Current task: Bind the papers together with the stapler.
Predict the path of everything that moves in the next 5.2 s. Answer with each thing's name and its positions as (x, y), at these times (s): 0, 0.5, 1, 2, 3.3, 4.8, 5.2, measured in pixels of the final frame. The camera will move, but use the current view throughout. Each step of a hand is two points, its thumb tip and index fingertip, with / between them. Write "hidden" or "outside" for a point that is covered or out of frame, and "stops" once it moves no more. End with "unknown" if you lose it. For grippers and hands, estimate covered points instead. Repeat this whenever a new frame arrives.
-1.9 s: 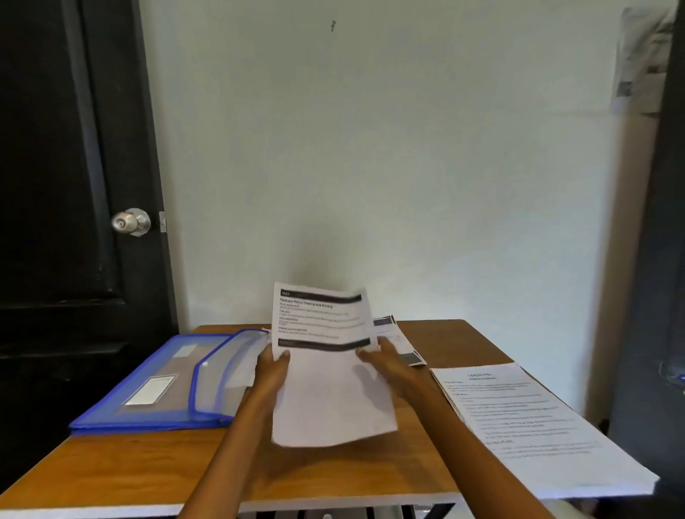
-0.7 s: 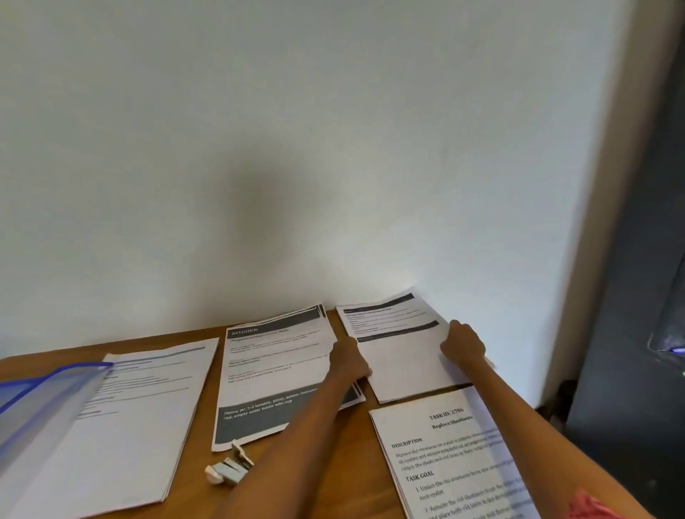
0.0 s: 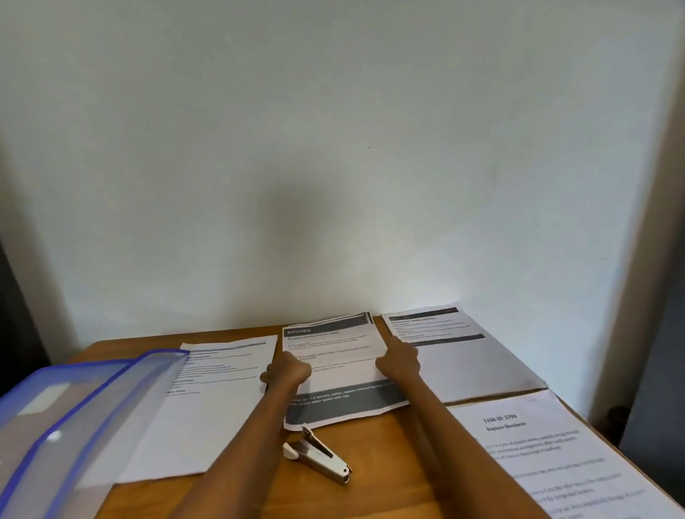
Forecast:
paper set with dark KITCHEN header: (338, 367) (327, 320) outside outside outside outside hidden
left hand: (306, 367)/(294, 364) (289, 327)/(282, 318) (213, 453)/(181, 410) (217, 496)/(216, 494) (203, 497)/(209, 482) (192, 461)/(219, 421) (198, 401)/(224, 390)
right hand: (377, 357)/(387, 342) (376, 319)/(389, 317) (347, 428)/(348, 424) outside (359, 484)/(365, 476) (319, 450)/(330, 404) (338, 413)/(344, 392)

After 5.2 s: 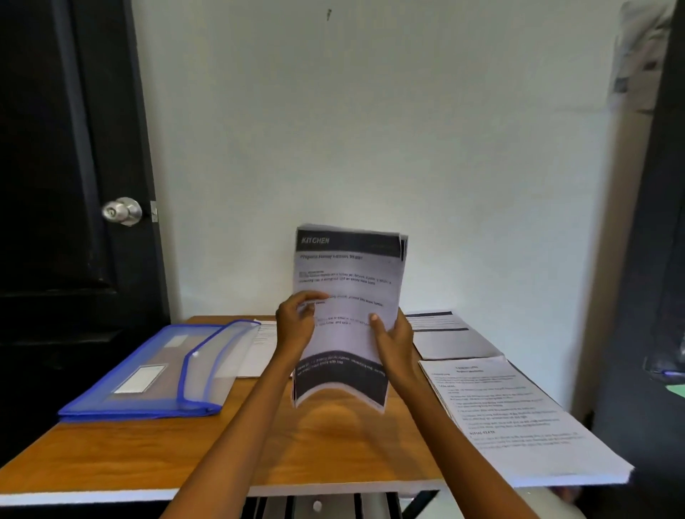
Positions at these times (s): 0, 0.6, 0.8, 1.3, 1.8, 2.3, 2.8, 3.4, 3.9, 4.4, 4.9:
paper set with dark KITCHEN header: (346, 312) (320, 336) (325, 348) (332, 348) (327, 354) (283, 331) (279, 305) (306, 296) (311, 299) (311, 304) (307, 309)
small white stapler: hidden hidden hidden hidden hidden (348, 372) (331, 385) (329, 392) (332, 392) (333, 395) (356, 392)
left hand: (312, 305)/(324, 299) (305, 367)/(312, 352) (296, 373)/(281, 358) (281, 343)/(275, 338) (284, 370)/(280, 376) (264, 354)/(262, 359) (268, 336)/(267, 340) (291, 334)/(285, 342) (294, 334)/(289, 342) (294, 340)/(291, 347) (286, 337)/(284, 343)
right hand: (372, 314)/(375, 307) (347, 358)/(354, 351) (356, 382)/(360, 373) (382, 353)/(394, 337) (376, 372)/(387, 364) (348, 373)/(356, 356) (322, 374)/(316, 370) (316, 374)/(310, 372) (320, 376)/(313, 373) (319, 381)/(313, 378) (349, 400)/(355, 370)

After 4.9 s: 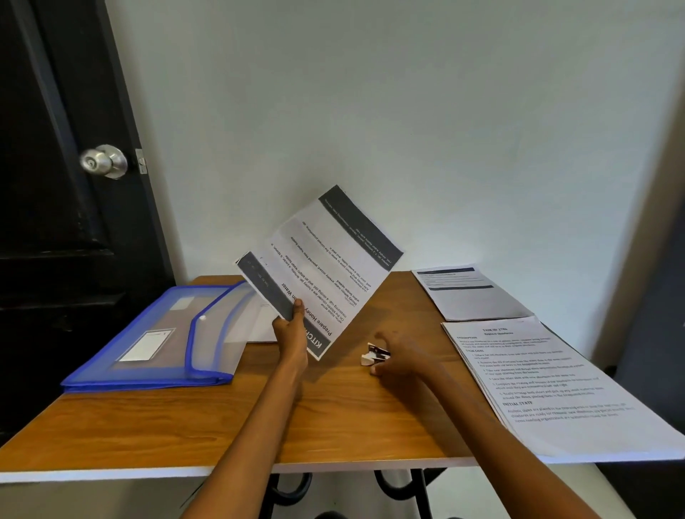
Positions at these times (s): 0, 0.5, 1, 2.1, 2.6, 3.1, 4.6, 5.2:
paper set with dark KITCHEN header: (321, 270) (397, 265) (452, 274) (467, 291) stops
white paper set with thin gray header: (258, 321) (258, 321) (258, 321) (258, 321) (274, 277) (287, 267) (295, 385) (307, 342)
small white stapler: (376, 355) (385, 365) (385, 365) (385, 365) (385, 365) (385, 365) hidden (391, 329)
left hand: (300, 301)/(298, 307) (346, 230)/(341, 220) (410, 279)/(390, 257) (320, 287)/(323, 285) (272, 316)/(272, 312) (275, 308)/(271, 308) (249, 309)/(258, 310) (249, 326)/(258, 323)
right hand: (370, 367)/(376, 334) (432, 242)/(431, 246) (483, 273)/(490, 271) (384, 287)/(385, 281) (315, 304)/(321, 302) (346, 300)/(347, 290) (369, 333)/(370, 338) (394, 332)/(395, 324)

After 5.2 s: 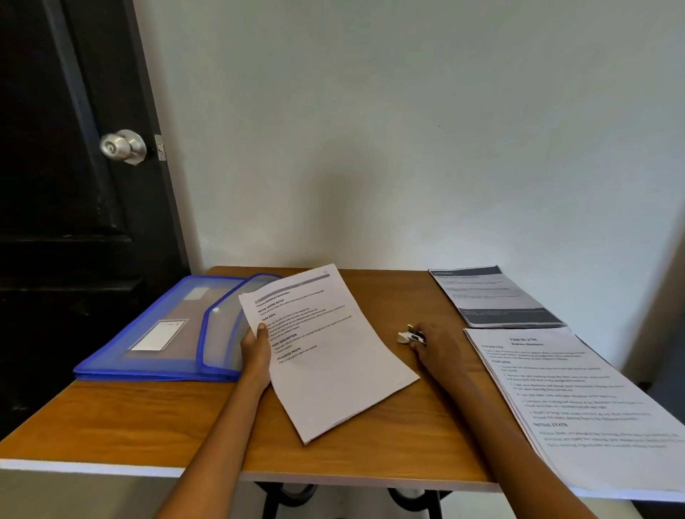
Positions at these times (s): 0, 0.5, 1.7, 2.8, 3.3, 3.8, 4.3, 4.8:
white paper set with thin gray header: (323, 351) (335, 342) (336, 341) (336, 343) (335, 348) stops
small white stapler: (412, 337) (424, 316) stops
left hand: (261, 323)/(270, 320) (283, 310)/(272, 301) (281, 309)/(279, 307) (272, 298)/(281, 302) (283, 309)/(283, 310) (285, 310)/(285, 312) (283, 301)/(277, 303) (290, 310)/(285, 309)
right hand: (412, 337)/(413, 328) (380, 338)/(388, 336) (303, 349)/(306, 348) (298, 356)/(308, 357) (377, 334)/(387, 323) (387, 325)/(390, 328) (303, 364)/(305, 360) (385, 332)/(391, 332)

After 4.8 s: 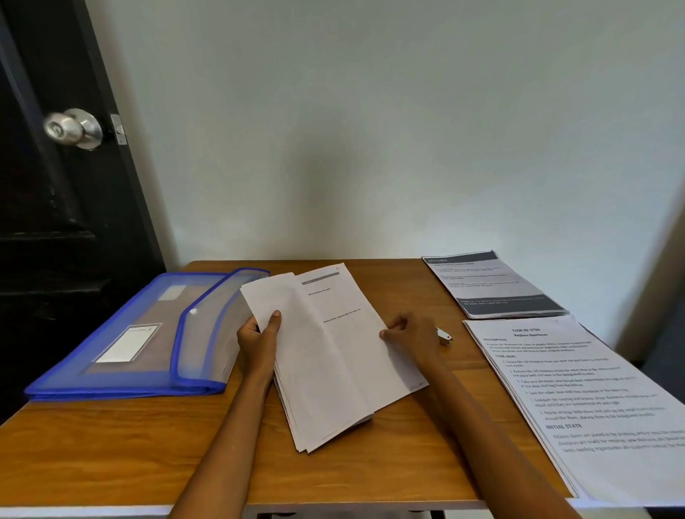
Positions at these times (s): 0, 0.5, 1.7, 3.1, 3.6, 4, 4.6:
right hand: (381, 329)/(388, 329) (349, 327)/(357, 328) (382, 327)/(386, 329) (370, 324)/(374, 328) (313, 335)/(312, 329) (374, 321)/(384, 320) (329, 340)/(323, 339)

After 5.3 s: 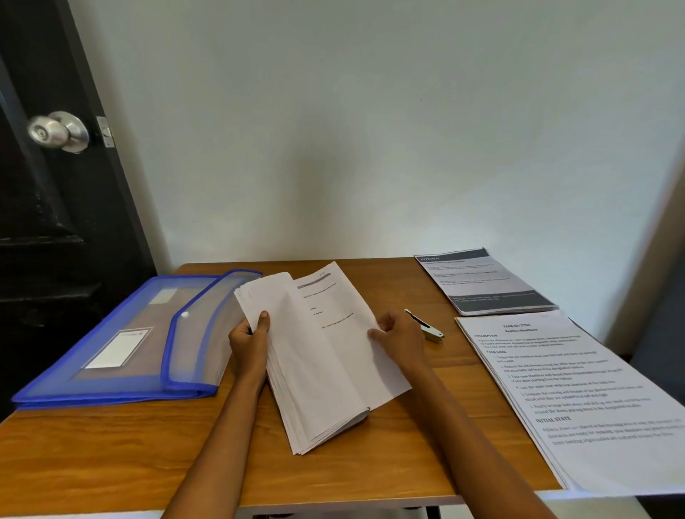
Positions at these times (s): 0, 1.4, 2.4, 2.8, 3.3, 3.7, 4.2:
white paper set with thin gray header: (320, 351) (356, 313) (375, 309) (345, 281) (352, 273) (349, 265) (355, 276)
left hand: (264, 310)/(264, 312) (275, 292)/(261, 294) (324, 281)/(282, 271) (307, 252)/(290, 243) (320, 240)/(305, 234) (316, 248)/(298, 244) (316, 266)/(311, 268)
right hand: (368, 326)/(377, 320) (443, 325)/(395, 322) (409, 278)/(404, 265) (390, 232)/(396, 226) (387, 241)/(395, 238) (386, 262)/(389, 264) (396, 279)/(398, 282)

